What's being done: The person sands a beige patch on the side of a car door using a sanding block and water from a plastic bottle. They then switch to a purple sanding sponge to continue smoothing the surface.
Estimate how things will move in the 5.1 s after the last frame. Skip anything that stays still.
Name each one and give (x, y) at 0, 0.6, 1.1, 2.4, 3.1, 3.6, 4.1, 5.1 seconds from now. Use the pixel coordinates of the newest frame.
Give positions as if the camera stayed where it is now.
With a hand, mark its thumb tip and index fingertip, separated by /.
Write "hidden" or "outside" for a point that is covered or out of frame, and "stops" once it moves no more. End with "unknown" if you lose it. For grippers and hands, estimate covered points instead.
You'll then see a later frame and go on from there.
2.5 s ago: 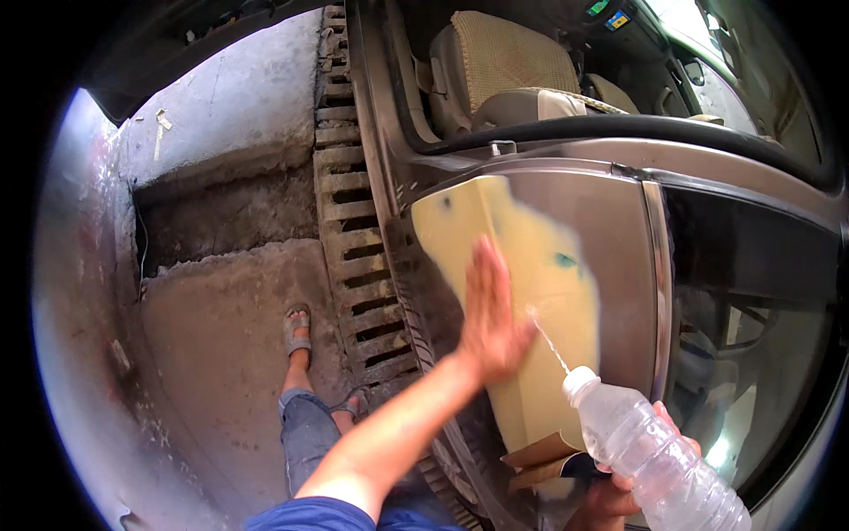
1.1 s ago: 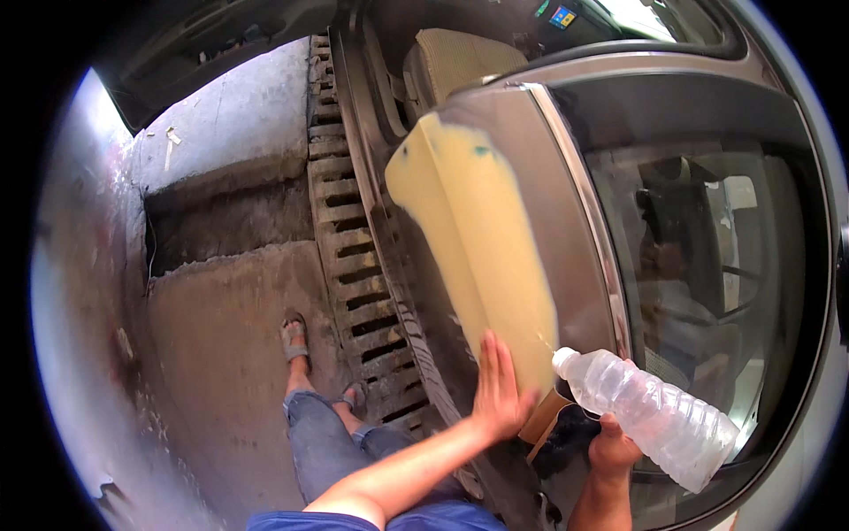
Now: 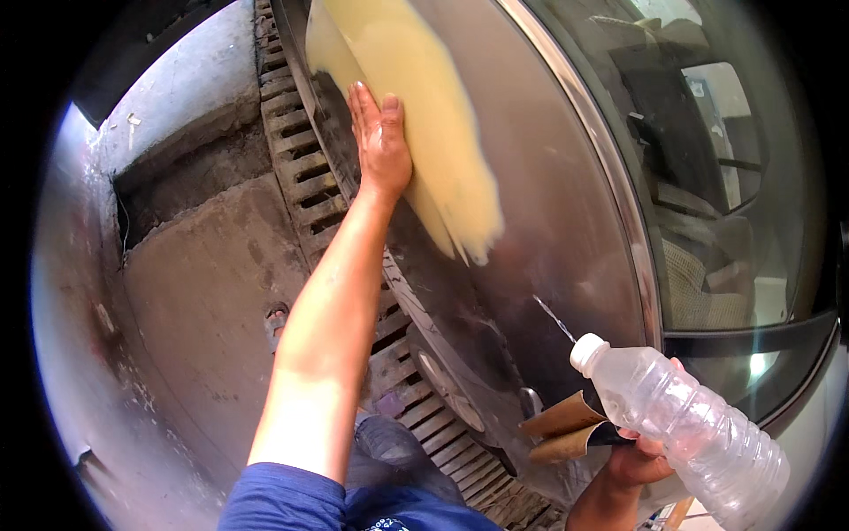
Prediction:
clear plastic water bottle: (683, 427) (690, 452) (698, 449) (676, 318) (644, 339) (708, 273) (709, 255) (704, 250)
black and tan sandpaper: (573, 427) (596, 453) (597, 449) (507, 429) (500, 386) (359, 307) (479, 265) (465, 196)
left hand: (401, 108)/(364, 90) (499, 245)/(439, 214) (563, 373)/(505, 336) (473, 393)/(469, 363) (448, 365)/(440, 324) (371, 297)/(347, 245) (508, 261)/(447, 229) (493, 181)/(430, 181)
right hand: (638, 451)/(681, 375) (662, 474)/(691, 409) (660, 465)/(713, 403) (593, 347)/(642, 286) (575, 364)/(595, 283) (671, 304)/(706, 239) (687, 288)/(705, 215) (674, 275)/(702, 210)

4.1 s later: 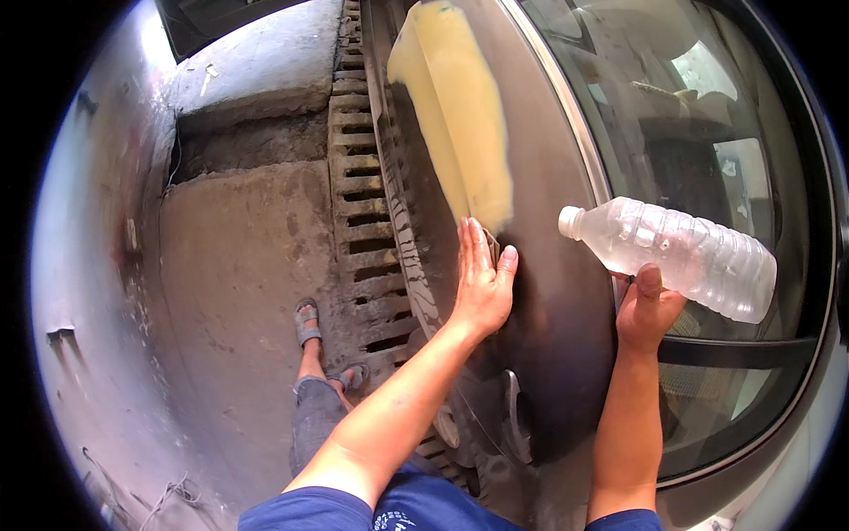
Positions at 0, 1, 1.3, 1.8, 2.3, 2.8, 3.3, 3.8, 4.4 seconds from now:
clear plastic water bottle: (674, 255) (673, 255) (647, 144) (614, 80) (609, 73) (609, 73) (607, 72) (601, 62) (588, 35)
black and tan sandpaper: (488, 252) (489, 196) (473, 142) (443, 53) (433, 60) (439, 50) (439, 40) (446, 69) (491, 239)
left hand: (513, 251)/(469, 221) (512, 186)/(464, 181) (490, 123)/(448, 127) (449, 19)/(418, 34) (449, 56)/(426, 38) (451, 28)/(422, 35) (446, 11)/(417, 22) (456, 34)/(424, 46) (526, 240)/(479, 200)
right hand: (650, 272)/(677, 229) (641, 265)/(678, 229) (612, 150)/(647, 132) (583, 78)/(626, 81) (582, 73)/(620, 73) (584, 72)/(622, 73) (581, 72)/(620, 72) (577, 64)/(601, 60) (561, 33)/(570, 38)

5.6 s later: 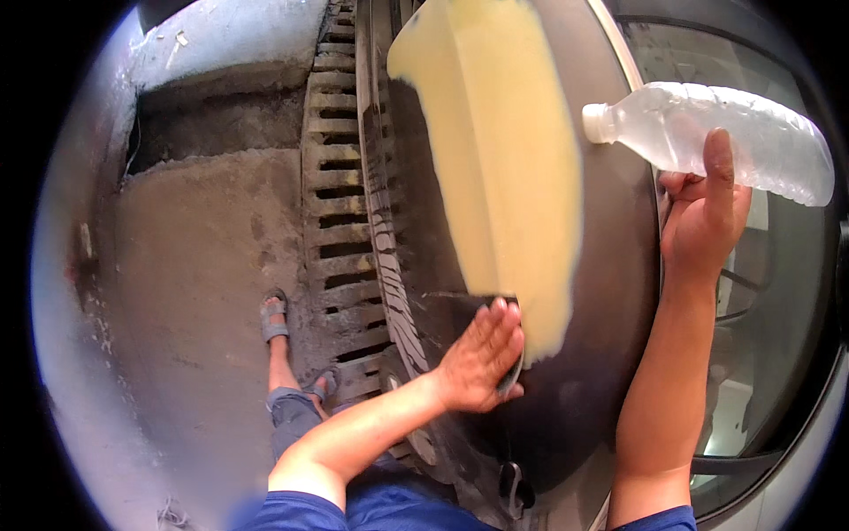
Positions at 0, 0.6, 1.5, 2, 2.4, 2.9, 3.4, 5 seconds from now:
clear plastic water bottle: (714, 137) (707, 136) (714, 151) (723, 163) (724, 165) (724, 146) (726, 156) (666, 500)
black and tan sandpaper: (501, 339) (488, 285) (493, 229) (459, 9) (470, 55) (486, 143) (521, 388) (570, 518)
left hand: (523, 381)/(524, 321) (525, 333)/(523, 270) (552, 223)/(489, 171) outside unknown
right hand: (721, 132)/(703, 116) (728, 127)/(708, 112) (708, 156)/(706, 136) (713, 170)/(711, 145) (712, 171)/(712, 150) (701, 148)/(701, 131) (707, 166)/(701, 144) (634, 510)/(665, 445)

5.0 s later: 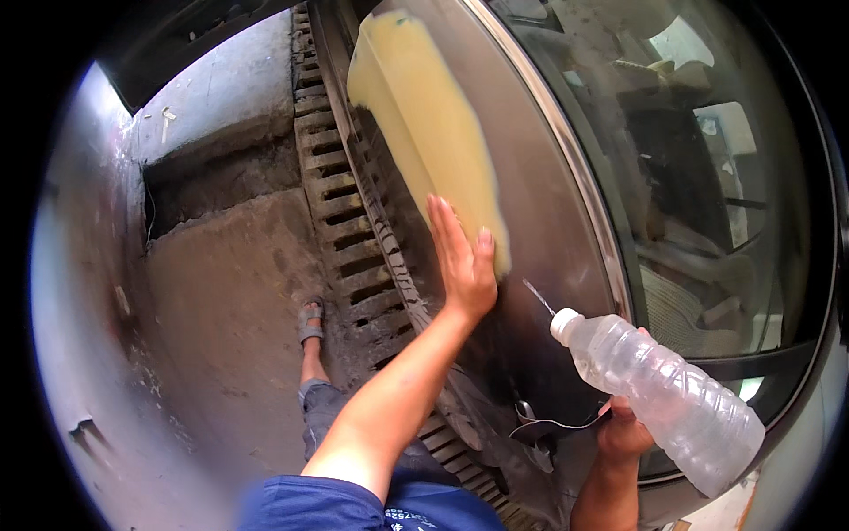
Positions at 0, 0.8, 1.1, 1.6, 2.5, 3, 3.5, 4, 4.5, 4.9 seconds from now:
clear plastic water bottle: (661, 396) (678, 291) (649, 163) (628, 109) (625, 84) (591, 113) (622, 196) (633, 300) (602, 251) (594, 212)
black and tan sandpaper: (557, 425) (551, 331) (510, 222) (501, 172) (522, 162) (497, 192) (512, 261) (526, 343) (505, 298) (495, 267)
left hand: (484, 234)/(441, 200) (412, 50)/(374, 62) (417, 73)/(384, 65) (412, 13)/(377, 12) (393, 26)/(369, 30) (358, 114)/(353, 123) (379, 122)/(362, 121) (396, 218)/(390, 217) (362, 152)/(363, 157) (365, 158)/(365, 163)
right hand: (616, 402)/(647, 341) (617, 298)/(638, 250) (577, 159)/(613, 146) (569, 100)/(619, 116) (624, 81)/(613, 85) (573, 108)/(579, 116) (592, 179)/(592, 193) (604, 293)/(606, 281) (560, 235)/(580, 229) (545, 202)/(576, 199)

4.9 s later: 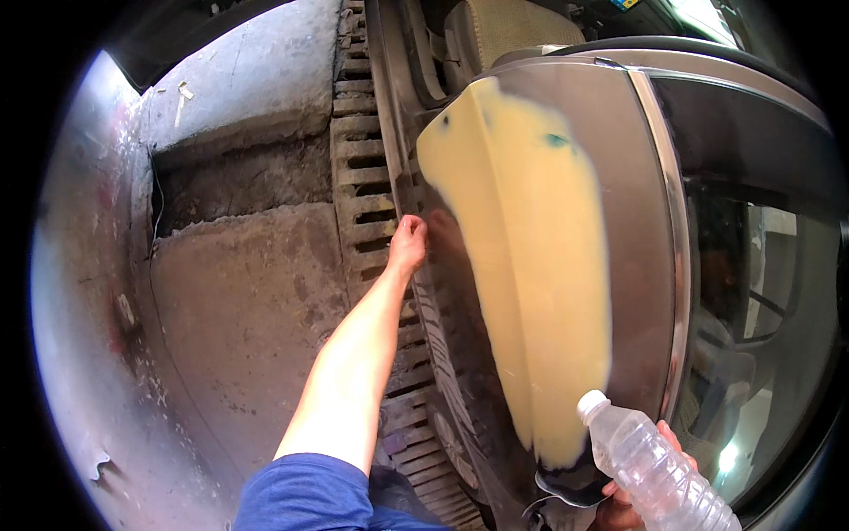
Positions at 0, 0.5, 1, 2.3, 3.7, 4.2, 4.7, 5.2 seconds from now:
clear plastic water bottle: (655, 473) (671, 472) (662, 511) outside (498, 248) (468, 275) (443, 426) (497, 434)
black and tan sandpaper: (568, 489) (582, 486) (581, 519) outside (351, 360) (270, 363) (270, 428) (357, 435)
left hand: (423, 223)/(422, 226) (482, 279)/(458, 255) (472, 158)/(447, 142) outside/(438, 521) unknown
right hand: (628, 458)/(649, 431) (639, 461)/(665, 432) (644, 510)/(666, 479) outside (549, 278)/(454, 208) (557, 414)/(458, 237) (469, 513)/(424, 358) (521, 465)/(465, 393)

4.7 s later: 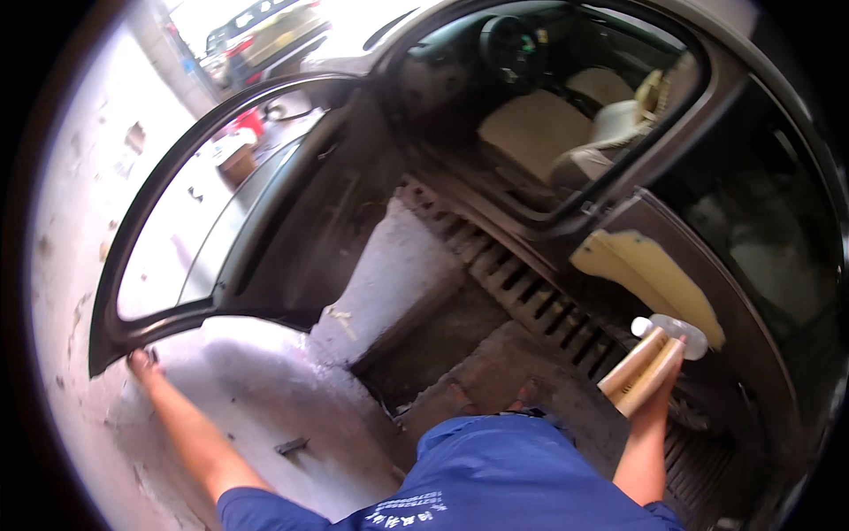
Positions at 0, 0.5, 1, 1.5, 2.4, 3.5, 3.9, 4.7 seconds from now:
clear plastic water bottle: (673, 335) (688, 337) (690, 333) (717, 363) (677, 358) (630, 401) (620, 406) (609, 400)
black and tan sandpaper: (641, 372) (656, 368) (652, 367) (682, 393) (644, 397) (626, 449) (611, 459) (603, 452)
brown front car door: (259, 219) (304, 215) (394, 197) (525, 132) stops
left hand: (139, 348)/(138, 342) (165, 358)/(161, 354) (445, 347)/(435, 341) (698, 171)/(709, 132) (424, 401)/(426, 393) (585, 410)/(606, 377) (595, 402)/(605, 372) (575, 387)/(558, 372)
right hand: (688, 346)/(661, 327) (700, 341)/(673, 333) (700, 338)/(676, 328) (727, 371)/(706, 358) (693, 365)/(661, 361) (648, 398)/(612, 400) (639, 402)/(608, 403) (626, 398)/(596, 399)

